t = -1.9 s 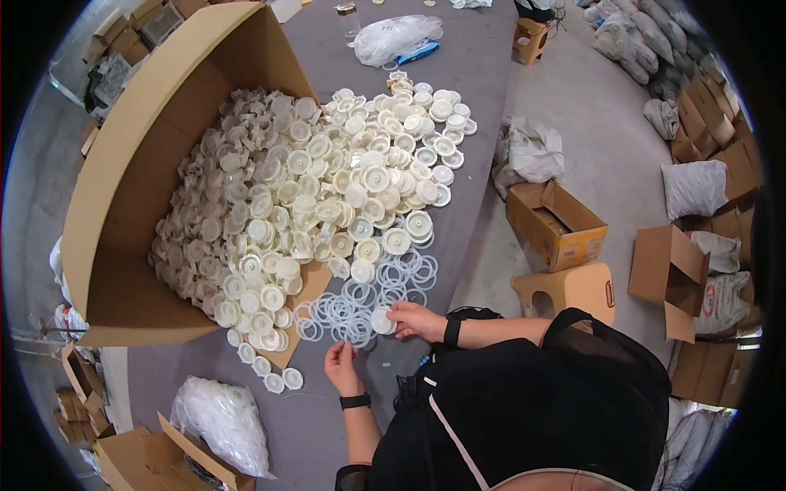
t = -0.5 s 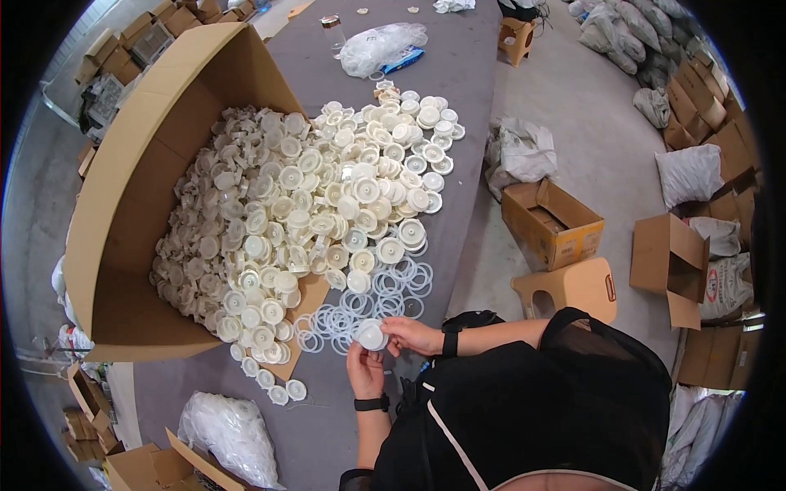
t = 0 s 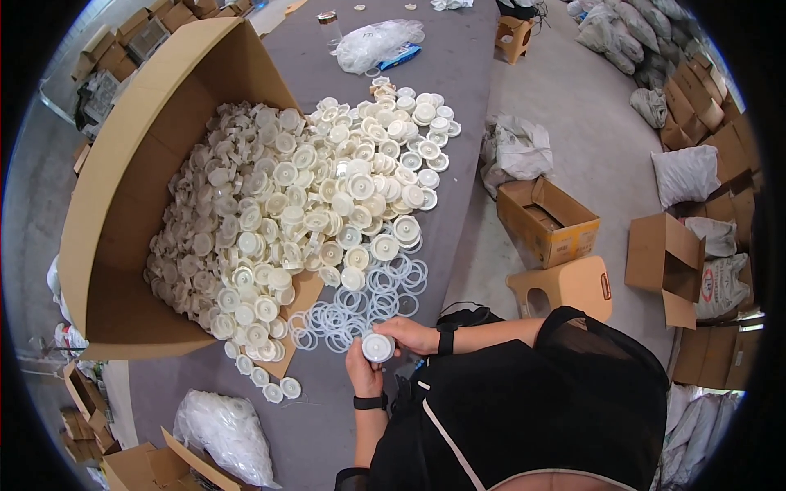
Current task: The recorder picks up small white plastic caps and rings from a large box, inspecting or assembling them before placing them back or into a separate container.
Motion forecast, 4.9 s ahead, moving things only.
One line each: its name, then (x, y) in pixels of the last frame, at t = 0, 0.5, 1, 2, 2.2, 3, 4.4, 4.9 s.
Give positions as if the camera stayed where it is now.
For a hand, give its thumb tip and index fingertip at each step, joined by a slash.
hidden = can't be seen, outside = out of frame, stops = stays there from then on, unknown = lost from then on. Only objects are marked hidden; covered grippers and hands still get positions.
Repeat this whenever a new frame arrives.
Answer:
white plastic cap: (290, 388) (290, 388) (296, 380) (371, 332) (371, 331) (372, 323) (368, 335) (378, 347)
translucent sealing ring: hidden hidden hidden hidden hidden (329, 342) (368, 336) (379, 347)
left hand: (355, 340)/(367, 344) (350, 342)/(352, 341) (305, 384)/(300, 383) (308, 347)/(299, 345) (308, 345)/(303, 345) (328, 345)/(324, 341) (353, 337)/(356, 338) (357, 337)/(363, 341)
right hand: (375, 327)/(377, 344) (382, 314)/(383, 325) (382, 305)/(375, 309) (378, 322)/(379, 327) (379, 322)/(379, 327) (381, 314)/(380, 318) (376, 321)/(373, 332) (375, 325)/(381, 339)

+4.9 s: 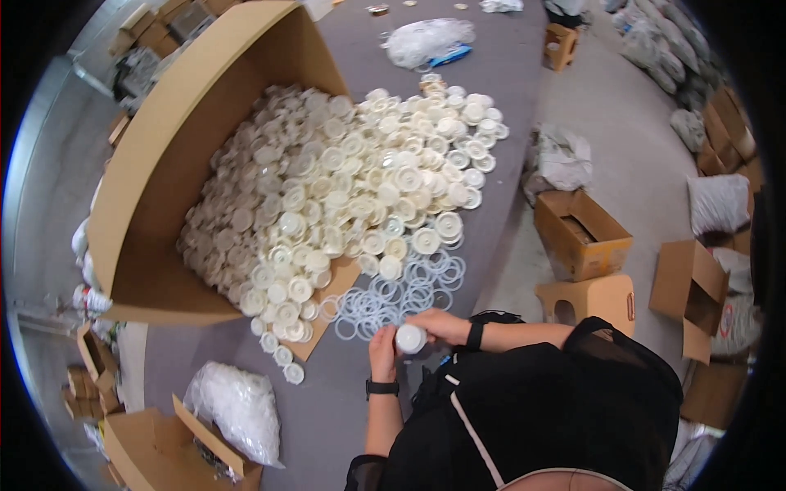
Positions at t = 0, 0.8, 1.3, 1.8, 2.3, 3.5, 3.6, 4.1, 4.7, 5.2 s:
white plastic cap: (293, 373) (355, 344) (411, 317) (401, 316) (397, 309) (401, 338) (403, 341) (406, 347) (411, 347) (396, 330)
translucent sealing ring: hidden hidden hidden (358, 333) (396, 315) (399, 337) (400, 340) (403, 345) (408, 346) (394, 329)
left hand: (389, 325)/(394, 330) (343, 347)/(346, 343) (349, 329)/(341, 327) (362, 332)/(358, 330) (398, 331)/(395, 326) (383, 328)/(393, 326) (387, 332)/(395, 326) (400, 344)/(397, 329) (388, 342)/(392, 330) (384, 332)/(393, 324)
right hand: (409, 315)/(413, 330) (407, 318)/(400, 317) (420, 309)/(420, 310) (416, 306)/(412, 310) (411, 311)/(403, 310) (402, 316)/(402, 335) (401, 319)/(404, 337) (399, 325)/(404, 339) (402, 325)/(397, 344) (403, 310)/(398, 321)

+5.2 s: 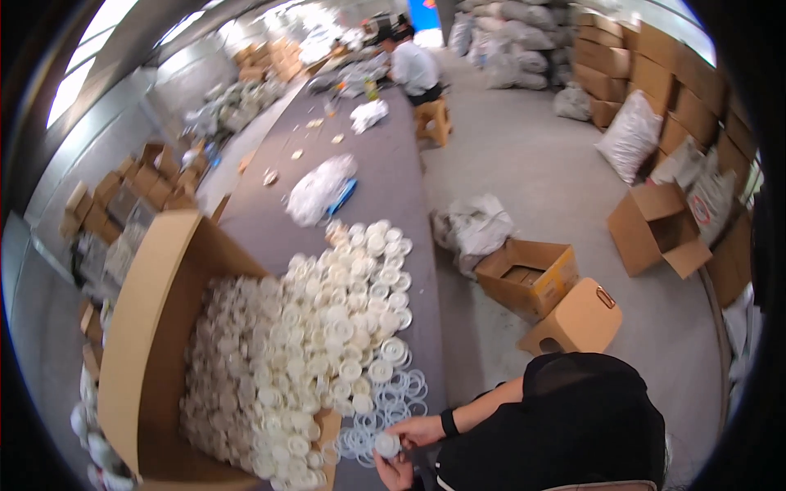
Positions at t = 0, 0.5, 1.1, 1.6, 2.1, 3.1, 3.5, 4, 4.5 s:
white plastic cap: outside outside outside (383, 435) (392, 427) (373, 426) (372, 427) (381, 434) (393, 447)
translucent sealing ring: hidden hidden hidden hidden (351, 454) (377, 439) (374, 433) (384, 438) (397, 450)
left hand: (380, 450)/(385, 441) (370, 447)/(372, 444) outside (367, 442)/(366, 439) (362, 458)/(358, 459) (367, 447)/(369, 447) (370, 445)/(372, 444) (370, 446)/(377, 441) (377, 444)/(383, 446)
right hand: (388, 427)/(387, 437) (394, 428)/(393, 430) (393, 417)/(389, 421) (394, 426)/(394, 428) (397, 422)/(399, 426) (387, 426)/(383, 427) (385, 432)/(381, 433) (384, 424)/(386, 435) (386, 434)/(397, 445)

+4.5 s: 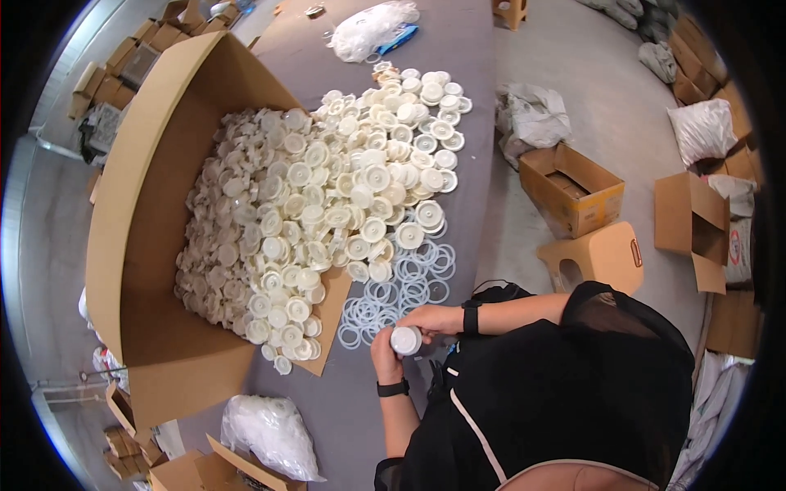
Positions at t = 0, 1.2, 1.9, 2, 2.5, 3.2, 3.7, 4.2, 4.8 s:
white plastic cap: hidden (402, 324) (389, 317) (389, 317) (386, 315) (395, 332) (405, 335) hidden hidden
white plastic cap: hidden (324, 354) (324, 354) (324, 354) (324, 354) (324, 354) (324, 354) (329, 352) (404, 319)
translucent sealing ring: hidden hidden (382, 331) (382, 331) (386, 321) (395, 334) (405, 335) hidden hidden
left hand: (383, 328)/(389, 331) (347, 342)/(342, 341) (375, 336)/(373, 336) (375, 336)/(374, 336) (383, 333)/(385, 331) (377, 334)/(386, 336) (378, 329)/(384, 332) (337, 352)/(321, 357) (383, 341)/(374, 343)
right hand: (398, 319)/(407, 335) (405, 320)/(405, 324) (402, 315)/(402, 316) (402, 315)/(401, 315) (401, 321)/(396, 319) (399, 317)/(400, 332) (399, 317)/(406, 333) (404, 319)/(401, 326) (404, 315)/(402, 319)

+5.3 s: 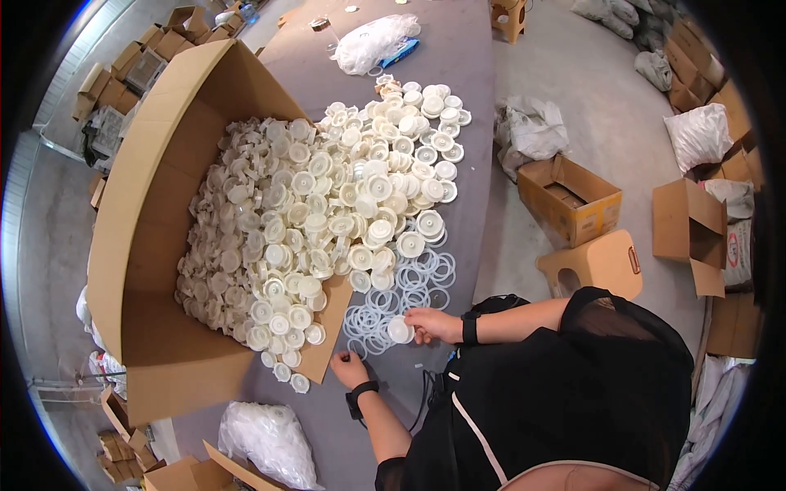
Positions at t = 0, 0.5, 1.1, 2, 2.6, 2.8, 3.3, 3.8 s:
white plastic cap: (400, 329) (397, 328) (395, 323) (394, 329) (411, 358) (409, 355) hidden hidden
white plastic cap: (300, 383) (300, 383) (300, 383) (300, 383) (300, 383) (300, 383) (299, 383) (380, 352)
translucent sealing ring: (355, 350) (353, 347) (390, 331) (393, 330) (410, 358) (409, 355) hidden hidden
left hand: (350, 353)/(344, 355) (348, 359)/(347, 355) (388, 342)/(384, 336) (380, 338)/(386, 332) (392, 342)/(401, 346) (386, 341)/(396, 345) (309, 386)/(295, 386) (365, 361)/(368, 357)
right hand: (407, 319)/(402, 325) (407, 325)/(401, 325) (405, 321)/(403, 323) (403, 324)/(400, 330) (401, 340)/(410, 355) (401, 336)/(409, 350) (413, 291)/(404, 295) (402, 332)/(397, 334)

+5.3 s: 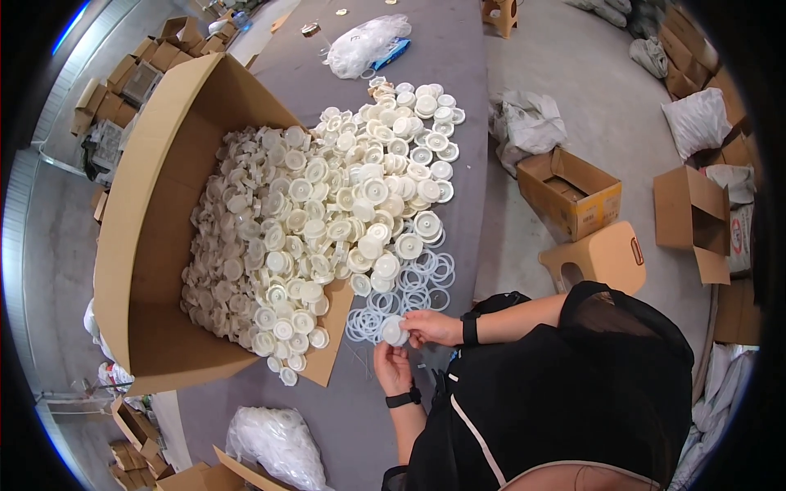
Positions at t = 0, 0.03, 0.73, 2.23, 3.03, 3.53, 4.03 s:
white plastic cap: (394, 330) (394, 331) (412, 361) hidden hidden hidden hidden
white plastic cap: (318, 338) (318, 338) (318, 338) (337, 334) (410, 327) (410, 324) (397, 324)
translucent sealing ring: (393, 335) (393, 335) (412, 361) hidden hidden hidden hidden
translucent sealing ring: hidden hidden hidden hidden (371, 343) (382, 344) (393, 334)
left hand: (383, 341)/(385, 340) (382, 341)/(384, 339) (394, 343)/(397, 348) (347, 338)/(326, 333) (379, 345)/(373, 344) (387, 345)/(381, 346) (388, 342)/(387, 339)
right hand: (401, 325)/(399, 331) (401, 323)/(399, 331) (402, 345)/(408, 361) (409, 316)/(406, 324) (409, 317)/(407, 327) (417, 311)/(416, 318) (410, 318)/(410, 319)

